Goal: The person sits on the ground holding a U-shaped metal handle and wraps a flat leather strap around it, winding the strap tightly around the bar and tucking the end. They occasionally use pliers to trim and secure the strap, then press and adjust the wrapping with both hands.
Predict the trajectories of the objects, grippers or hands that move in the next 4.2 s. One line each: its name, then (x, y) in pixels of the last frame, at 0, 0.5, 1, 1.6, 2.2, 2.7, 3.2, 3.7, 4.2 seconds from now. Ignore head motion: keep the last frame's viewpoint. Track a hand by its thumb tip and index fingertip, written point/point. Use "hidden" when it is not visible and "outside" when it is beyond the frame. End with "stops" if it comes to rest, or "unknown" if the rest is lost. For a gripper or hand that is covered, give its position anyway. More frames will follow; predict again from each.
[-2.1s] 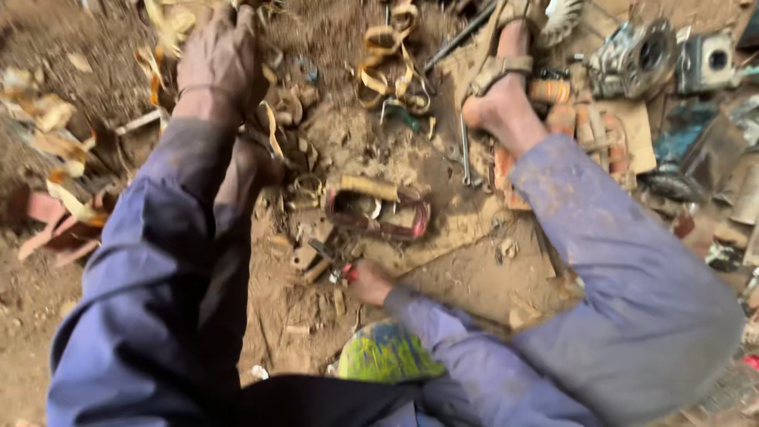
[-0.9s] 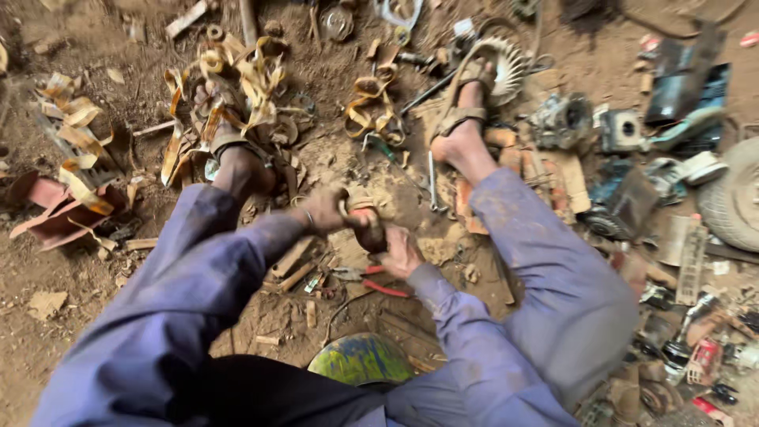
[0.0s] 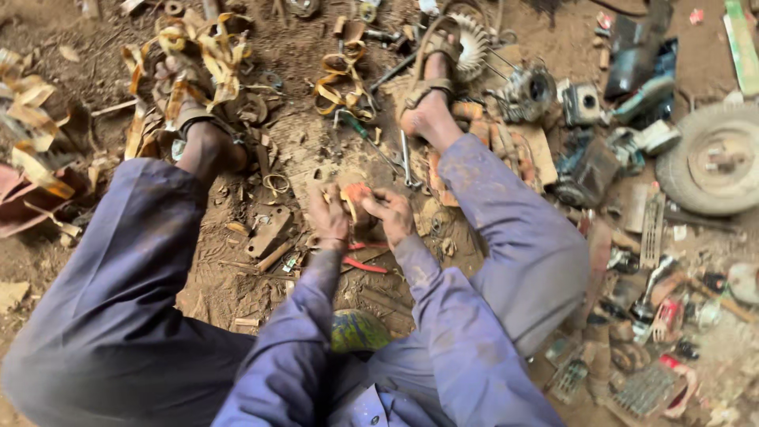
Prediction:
U-shaped metal handle (reddish wrapped loop): (358, 206) (374, 202) (376, 206) (383, 215) (341, 211) (355, 225) (353, 219) (335, 209) (330, 211)
flat yellowish strap: (352, 206) (370, 208) (374, 215) (375, 223) (355, 213) (354, 189) (366, 175) (338, 194) (340, 216)
left hand: (336, 178)/(337, 180) (350, 193)/(349, 199) (365, 212)/(367, 209) (377, 209)/(372, 208) (353, 210)/(321, 190) (363, 240)/(347, 200) (357, 234)/(350, 198) (338, 217)/(320, 193) (337, 215)/(319, 181)
right hand: (365, 198)/(363, 189) (387, 189)/(385, 184) (380, 201)/(373, 197) (389, 190)/(370, 198) (359, 203)/(355, 203) (356, 150)/(353, 154) (374, 157)/(378, 151) (348, 207)/(339, 199) (360, 218)/(350, 227)

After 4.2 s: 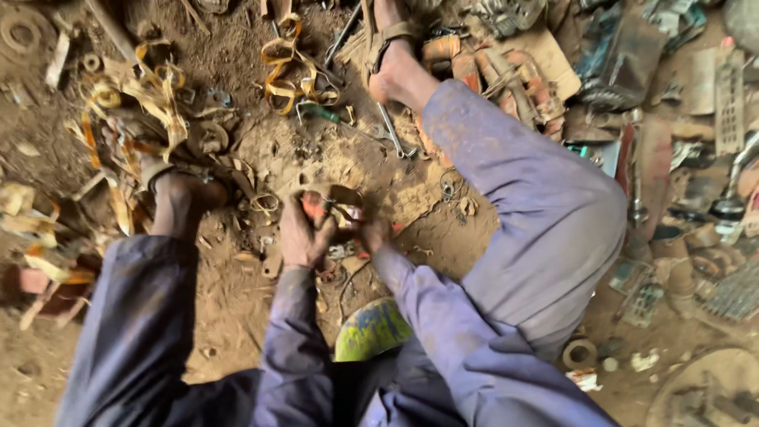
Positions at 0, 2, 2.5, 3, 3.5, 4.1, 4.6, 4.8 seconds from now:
U-shaped metal handle (reddish wrapped loop): (331, 209) hidden (318, 214) (341, 224) (323, 215) (312, 219) (346, 226) (351, 225)
flat yellowish strap: (342, 211) hidden (318, 214) (311, 163) (320, 180) (319, 183) (352, 168) (303, 39)
left hand: (333, 217)/(303, 188) (336, 190)/(318, 182) (304, 213)/(281, 194) (347, 240)/(335, 201) (324, 219)/(308, 213) (297, 224)/(285, 212) (341, 237)/(335, 218) (346, 250)/(336, 211)
right hand: (362, 206)/(357, 218) (345, 192)/(350, 189) (373, 215)/(373, 218) (292, 102)/(286, 96) (338, 212)/(332, 197) (329, 220)/(317, 216) (353, 72)/(358, 85) outside/(278, 8)

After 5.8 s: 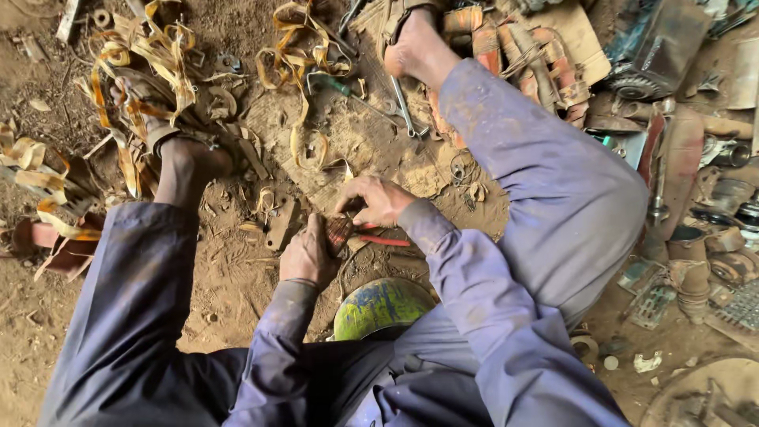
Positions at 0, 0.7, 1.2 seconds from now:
U-shaped metal handle (reddish wrapped loop): (339, 230) (308, 212) (307, 209)
left hand: (334, 246)/(321, 224) (281, 218)/(272, 206) (281, 207)/(266, 200)
right hand: (359, 221)/(342, 212) (370, 176)/(368, 178) (357, 190)/(356, 189)

